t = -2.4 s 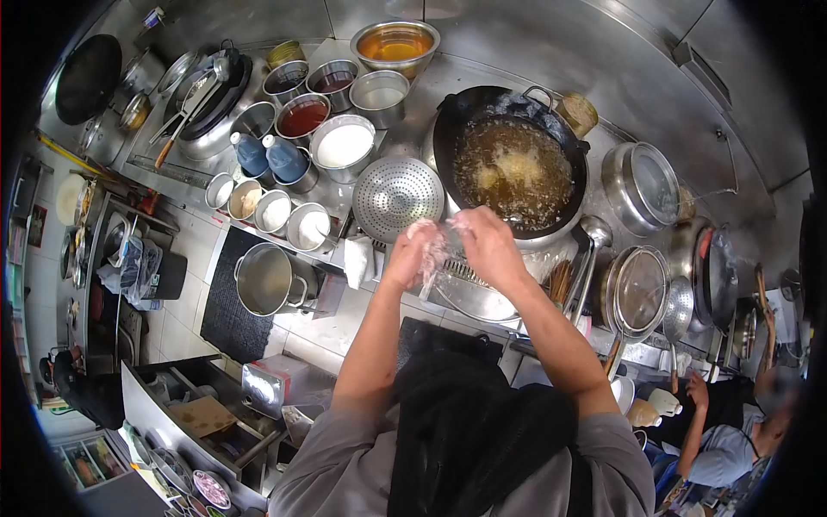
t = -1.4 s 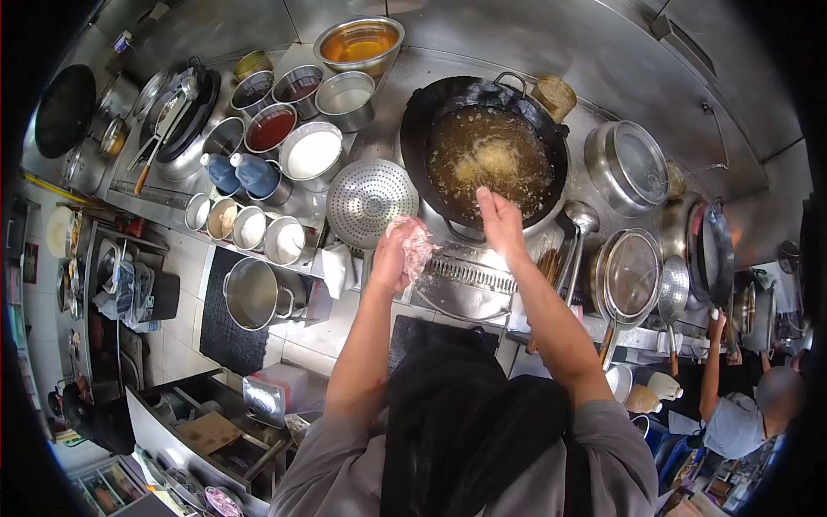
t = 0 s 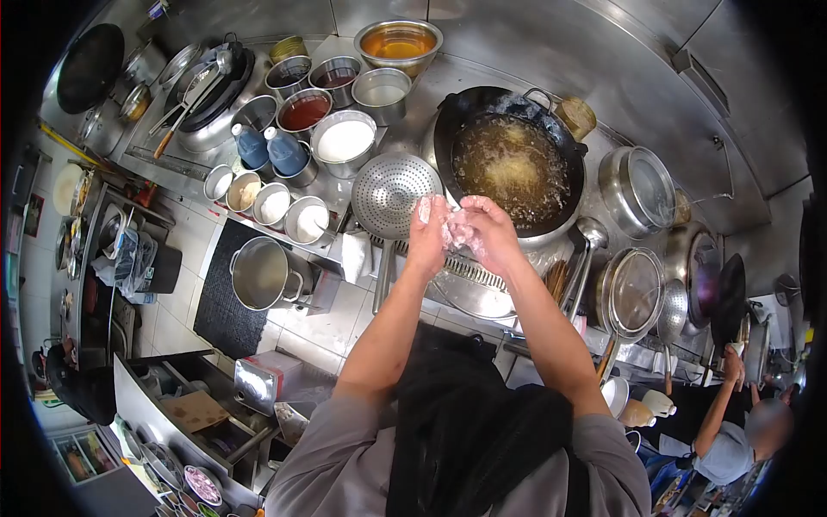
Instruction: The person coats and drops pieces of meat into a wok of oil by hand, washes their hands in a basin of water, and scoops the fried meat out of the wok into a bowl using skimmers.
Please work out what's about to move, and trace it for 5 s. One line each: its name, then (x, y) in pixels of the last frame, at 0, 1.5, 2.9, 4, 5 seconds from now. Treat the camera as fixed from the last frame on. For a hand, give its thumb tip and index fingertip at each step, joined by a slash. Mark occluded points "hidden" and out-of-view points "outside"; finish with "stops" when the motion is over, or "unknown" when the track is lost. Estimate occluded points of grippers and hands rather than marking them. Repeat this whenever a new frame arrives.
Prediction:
handful of coated meat pieces: (452, 230) (414, 207) (431, 227) (436, 212) (435, 237)
left hand: (437, 199)/(442, 203) (428, 200)/(422, 195) (425, 208)/(424, 209) (453, 205)/(454, 205) (439, 222)/(444, 224)
right hand: (468, 214)/(469, 212) (459, 223)/(459, 211) (465, 234)/(465, 231) (489, 215)/(481, 207) (545, 160)/(551, 158)

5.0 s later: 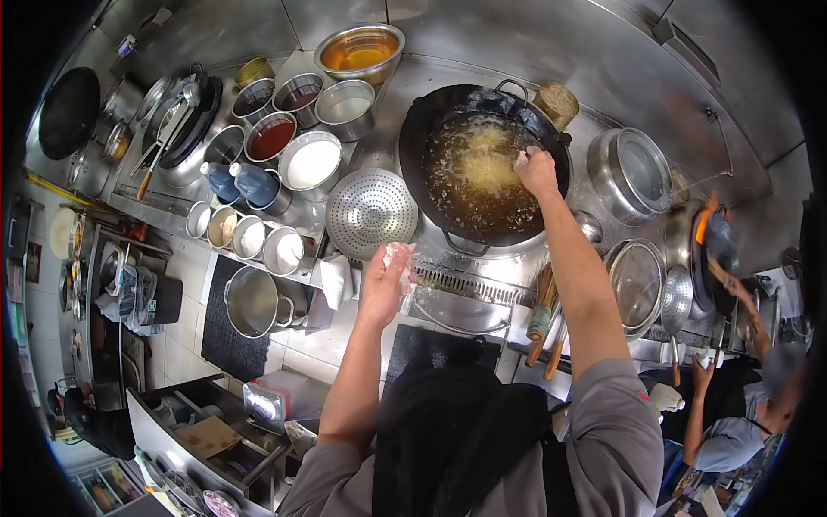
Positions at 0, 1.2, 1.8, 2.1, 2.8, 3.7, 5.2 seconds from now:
handful of coated meat pieces: (401, 265) (404, 274) (401, 283) (408, 278) (411, 283) (397, 266) (398, 251)
left hand: (402, 249)/(410, 249) (389, 246)/(402, 251) (389, 259)/(402, 257) (403, 257)/(414, 257) (408, 265)/(415, 271) (390, 253)/(399, 245) (399, 236)/(406, 231)
right hand: (522, 159)/(529, 156) (466, 242)/(459, 240) (460, 183)/(463, 177) (443, 180)/(448, 160) (446, 259)/(439, 259) (462, 198)/(458, 191) (466, 218)/(463, 213)

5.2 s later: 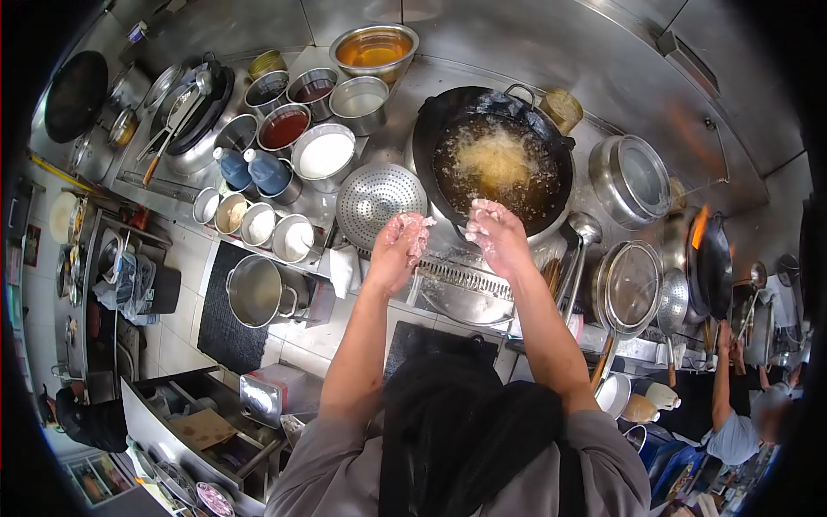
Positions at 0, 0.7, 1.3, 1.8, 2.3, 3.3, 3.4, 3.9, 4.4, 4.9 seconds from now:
handful of coated meat pieces: (413, 238) (416, 243) (427, 253) (431, 245) (426, 229) (411, 226) (413, 223) (412, 233) (425, 235) (427, 250)
left hand: (415, 223)/(421, 219) (413, 236)/(421, 222) (429, 250)/(430, 235) (427, 237)/(433, 236) (430, 228)/(426, 224) (399, 210)/(412, 207) (410, 213)/(415, 206) (408, 222)/(418, 218) (424, 235)/(428, 225) (434, 249)/(433, 252)
right hand: (479, 209)/(476, 204) (485, 186)/(484, 178) (443, 261)/(440, 245) (438, 249)/(444, 240) (435, 241)/(441, 230) (536, 178)/(535, 202) (524, 179)/(521, 185) (529, 193)/(518, 191) (526, 178)/(539, 160) (443, 261)/(437, 239)

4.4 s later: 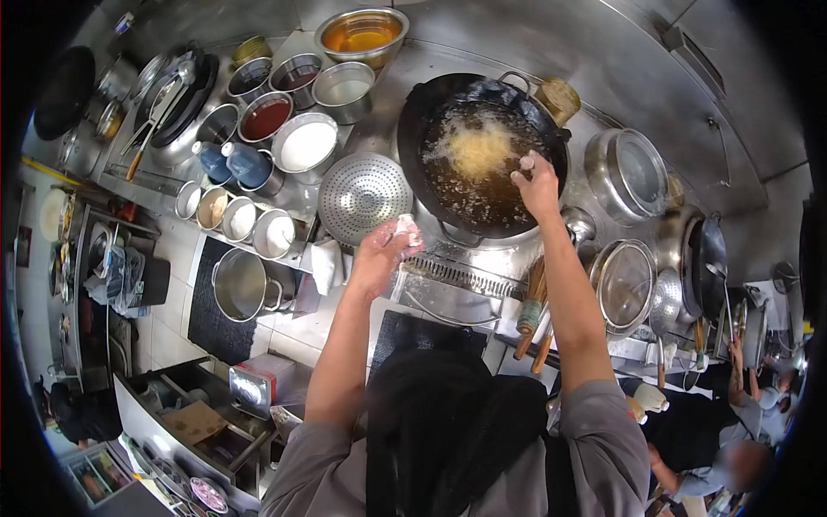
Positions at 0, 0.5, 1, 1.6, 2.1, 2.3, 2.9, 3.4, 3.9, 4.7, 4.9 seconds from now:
handful of coated meat pieces: (407, 234) (408, 252) (363, 248) (390, 222) (431, 200) (445, 192) (484, 172) hidden hidden hidden hidden
left hand: (406, 235)/(410, 223) (415, 251)/(415, 254) (354, 219)/(361, 242) (376, 191)/(386, 201) (453, 50)/(470, 109) (490, 164)/(471, 157) (491, 177)/(496, 171) (475, 201)/(485, 189) (487, 167)/(492, 149) (269, 435)/(263, 436) (238, 427)/(237, 430)
right hand: (518, 173)/(532, 154) (424, 264)/(418, 240) (461, 240)/(465, 256) (538, 213)/(527, 244) (668, 140)/(633, 161) (558, 160)/(544, 179) (527, 178)/(521, 170) (531, 205)/(529, 201) (559, 176)/(561, 167) (294, 319)/(289, 314) (203, 323)/(197, 314)

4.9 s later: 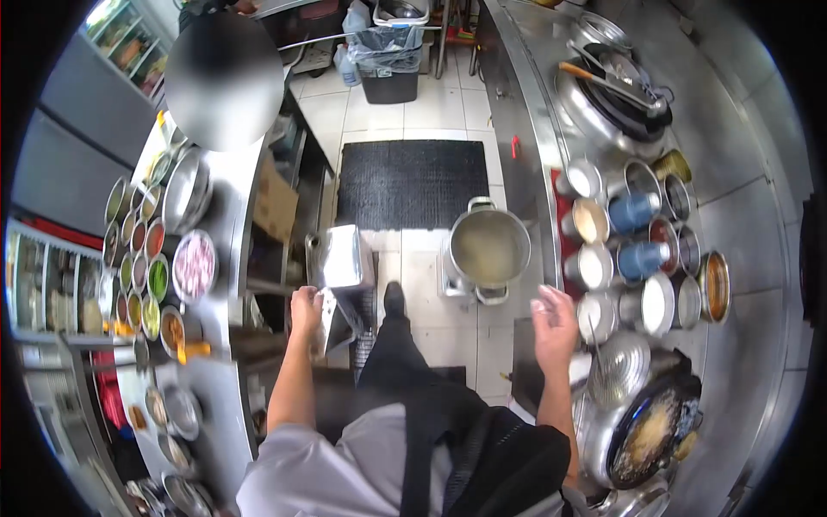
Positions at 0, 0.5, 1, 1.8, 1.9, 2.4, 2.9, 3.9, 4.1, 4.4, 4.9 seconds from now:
left hand: (320, 295)/(313, 291) (446, 61)/(444, 65) outside (602, 37)/(601, 37) (596, 47)/(601, 50) (596, 37)/(596, 41) (563, 3)/(570, 16) (405, 275)/(387, 289) (416, 376)/(382, 378) (401, 461)/(400, 464) outside
right hand: (539, 304)/(543, 290) (559, 94)/(556, 93) outside (601, 42)/(601, 45) (597, 47)/(599, 53) (593, 35)/(595, 38) (564, 18)/(564, 21) (423, 257)/(420, 273) (411, 381)/(413, 368) (416, 484)/(403, 469) outside

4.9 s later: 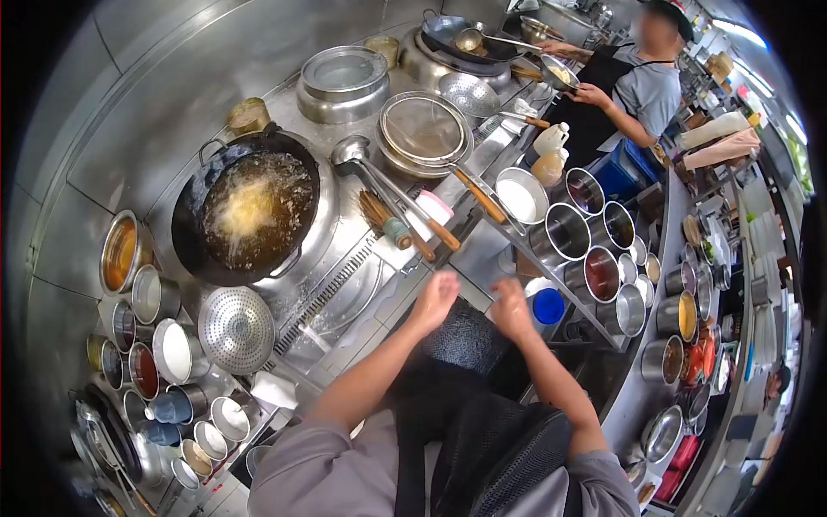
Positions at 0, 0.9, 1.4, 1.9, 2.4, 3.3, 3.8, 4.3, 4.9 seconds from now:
wire spider skimmer with wooden handle: (424, 133) (296, 146) (213, 210) (214, 223) (221, 213) (253, 199) (253, 230) stops
fine mesh skimmer with metal handle: (425, 127) (352, 93) (272, 164) (218, 180) (228, 204) (277, 101) (276, 102) (265, 115) (242, 165)
left hand: (457, 289)/(454, 278) (375, 227)/(359, 227) (275, 278)/(264, 276) (270, 276)/(262, 277) (283, 294)/(268, 293) (283, 307)/(260, 269) (285, 310)/(263, 308) (284, 262)/(300, 260) (283, 262)/(301, 261)
right hand: (499, 301)/(495, 290) (484, 187)/(473, 184) (343, 207)/(341, 212) (352, 221)/(345, 217) (359, 214)/(354, 209) (382, 150)/(378, 155) (386, 146)/(382, 150) (383, 128)/(375, 121) (332, 159)/(327, 163)

